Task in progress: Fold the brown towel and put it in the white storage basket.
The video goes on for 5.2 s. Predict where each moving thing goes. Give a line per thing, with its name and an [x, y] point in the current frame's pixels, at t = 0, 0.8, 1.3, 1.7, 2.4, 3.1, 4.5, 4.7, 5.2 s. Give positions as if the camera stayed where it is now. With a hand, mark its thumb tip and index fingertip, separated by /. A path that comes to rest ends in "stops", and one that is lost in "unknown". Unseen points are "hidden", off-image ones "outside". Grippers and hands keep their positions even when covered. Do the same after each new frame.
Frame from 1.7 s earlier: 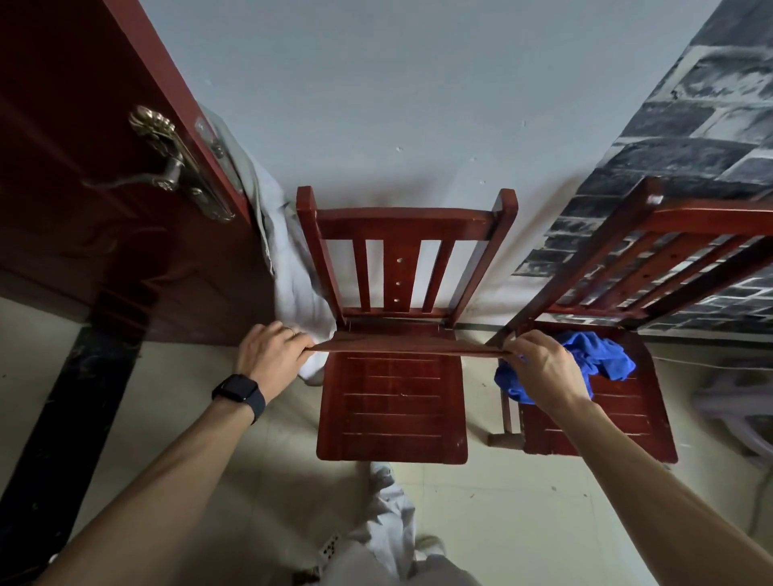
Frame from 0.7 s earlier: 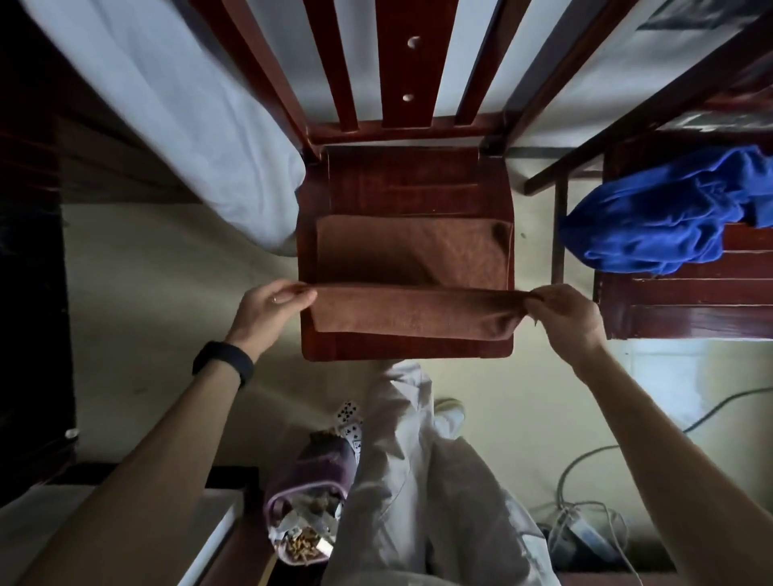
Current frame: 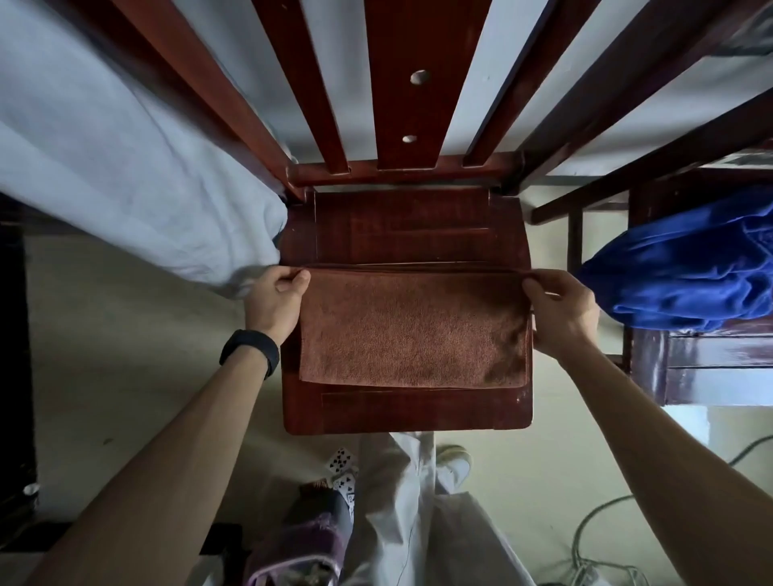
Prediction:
brown towel: [414, 327] [412, 325] [422, 332] [432, 320] [428, 349] [431, 393] [423, 343] stops
left hand: [305, 269]/[300, 271] [368, 322]/[349, 278] [388, 297]/[400, 251] [412, 354]/[403, 308] [378, 457]/[379, 460] [366, 443]/[354, 434] [411, 352]/[408, 307] [409, 351]/[400, 302] [380, 341]/[359, 326]
right hand: [527, 278]/[524, 271] [459, 314]/[481, 271] [478, 376]/[505, 336] [477, 438]/[494, 433] [492, 452]/[500, 456] [498, 453]/[498, 433] [437, 347]/[450, 306] [438, 348]/[458, 304] [465, 342]/[490, 330]

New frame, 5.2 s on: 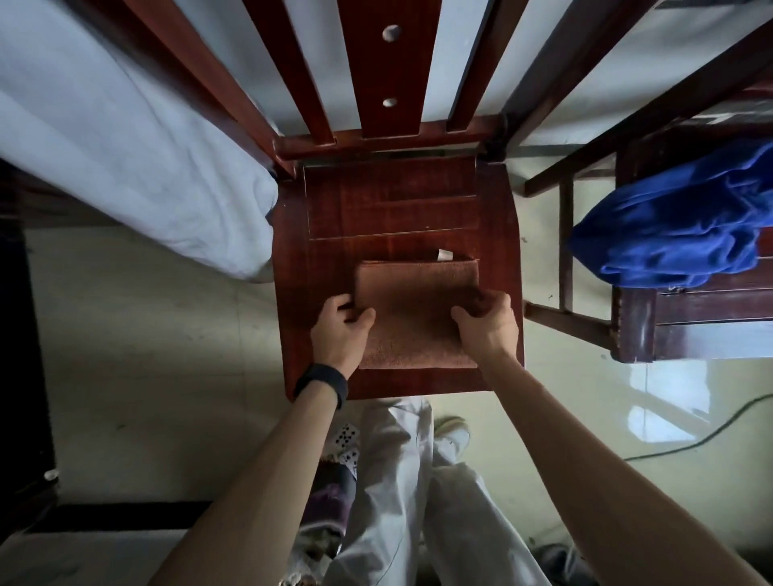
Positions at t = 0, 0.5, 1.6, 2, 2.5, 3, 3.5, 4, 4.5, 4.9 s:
brown towel: [417, 314] [436, 328] hidden hidden hidden hidden outside outside outside outside
left hand: [373, 309]/[353, 296] [398, 323]/[383, 311] unknown
right hand: [456, 306]/[481, 295] [478, 340]/[485, 319] unknown

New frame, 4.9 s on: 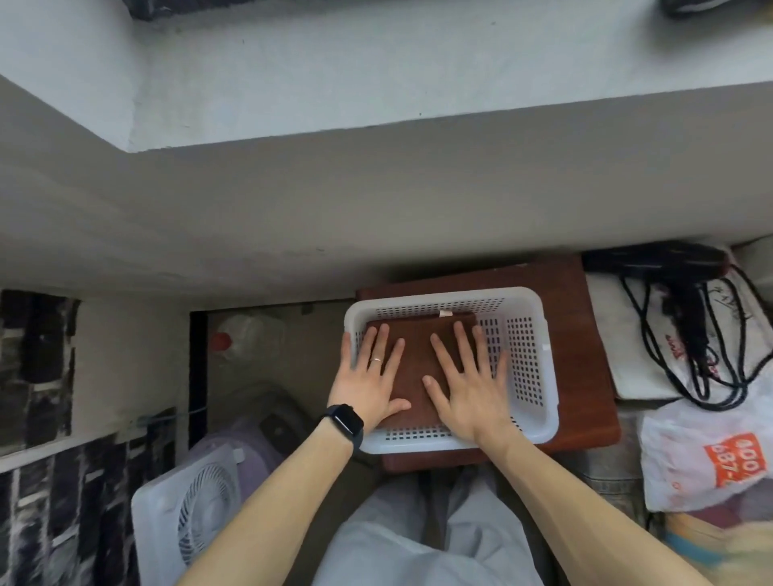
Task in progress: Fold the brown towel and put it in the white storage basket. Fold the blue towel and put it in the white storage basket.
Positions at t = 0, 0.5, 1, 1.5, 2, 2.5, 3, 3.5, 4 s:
left hand: [412, 393]/[397, 332] [412, 384]/[401, 332] [414, 389]/[400, 345] outside outside outside outside outside outside
right hand: [430, 376]/[439, 334] [427, 369]/[436, 331] [452, 385]/[440, 345] outside outside outside outside outside outside

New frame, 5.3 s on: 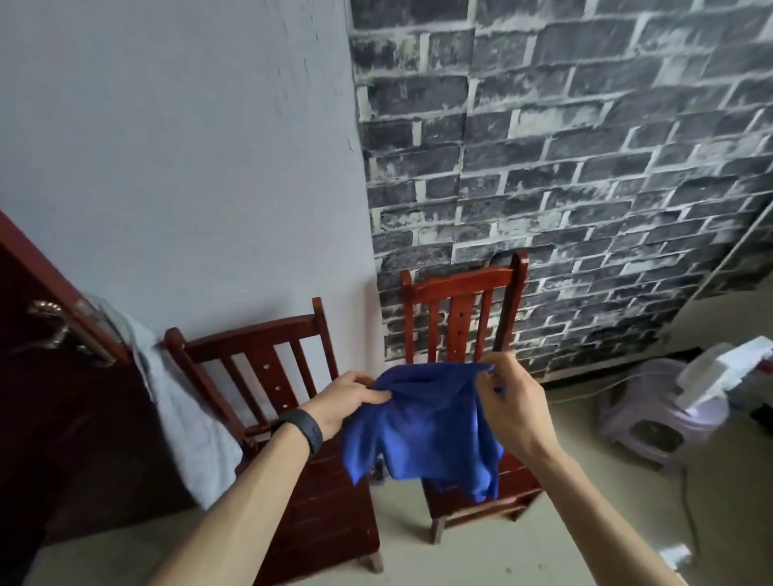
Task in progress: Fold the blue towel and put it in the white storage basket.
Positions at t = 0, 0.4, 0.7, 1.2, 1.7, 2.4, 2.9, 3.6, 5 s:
blue towel: [425, 425] [379, 435] [379, 458] [338, 410] [362, 377] [356, 417] [311, 436] [265, 446] [287, 498]
left hand: [395, 398]/[380, 385] [327, 419]/[310, 436] [295, 449]/[299, 457] [340, 323]/[349, 334] [323, 300]/[338, 301] [234, 363]/[242, 357] [206, 381]/[208, 361] [161, 416]/[166, 407] [217, 464]/[216, 478]
right hand: [481, 375]/[476, 372] [422, 388]/[422, 385] [412, 408]/[413, 400] [427, 413]/[428, 400] [393, 428]/[395, 431] [447, 371]/[440, 377] [387, 394]/[389, 401] [362, 389]/[373, 393] [347, 430]/[345, 432]

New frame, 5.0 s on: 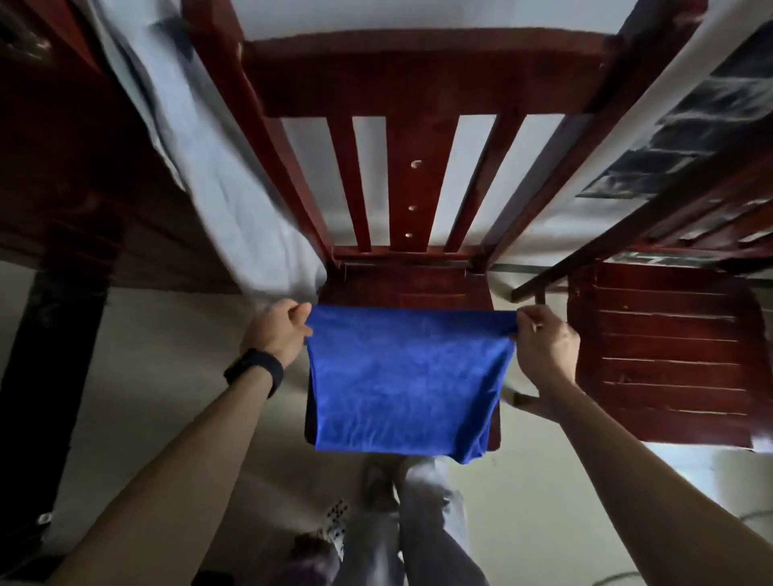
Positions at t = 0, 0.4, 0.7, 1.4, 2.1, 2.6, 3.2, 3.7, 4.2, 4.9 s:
blue towel: [406, 381] [404, 357] [405, 355] [403, 354] [404, 359] [403, 374] [412, 463] [407, 438] [417, 308] [397, 403]
left hand: [305, 307]/[304, 326] [334, 316]/[322, 307] [335, 410]/[320, 409] [317, 411]/[319, 414] [317, 438]/[319, 438] [293, 441]/[308, 420] [237, 417]/[232, 406] [215, 430]/[235, 413] [247, 296]/[240, 291] [299, 469]/[290, 466]
right hand: [523, 317]/[515, 315] [489, 317]/[501, 301] [471, 416]/[483, 419] [489, 420]/[492, 418] [484, 448]/[487, 448] [523, 440]/[514, 427] [593, 499]/[603, 428] [604, 509]/[617, 455] [604, 326]/[604, 311] [511, 489]/[508, 481]

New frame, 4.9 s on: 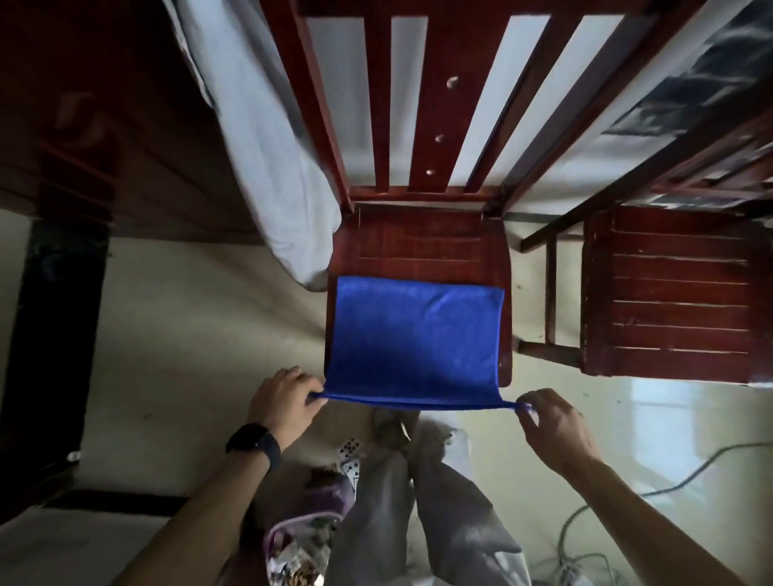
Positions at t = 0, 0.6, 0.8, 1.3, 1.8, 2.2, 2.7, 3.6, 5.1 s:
blue towel: [417, 342] [420, 321] [420, 321] [419, 319] [419, 317] [420, 318] [427, 310] [435, 306] [434, 330]
left hand: [324, 402]/[317, 399] [342, 284]/[339, 282] [343, 279]/[338, 281] [345, 270]/[339, 274] [349, 262]/[340, 266] [392, 321]/[384, 287] [401, 289]/[426, 263] [396, 385]/[396, 390] [399, 289]/[392, 296]
right hand: [525, 419]/[522, 411] [504, 295]/[503, 296] [501, 291]/[501, 294] [503, 290]/[506, 294] [504, 293]/[510, 294] [452, 319]/[461, 291] [463, 347]/[482, 323] [475, 382]/[483, 390] [472, 292]/[475, 301]

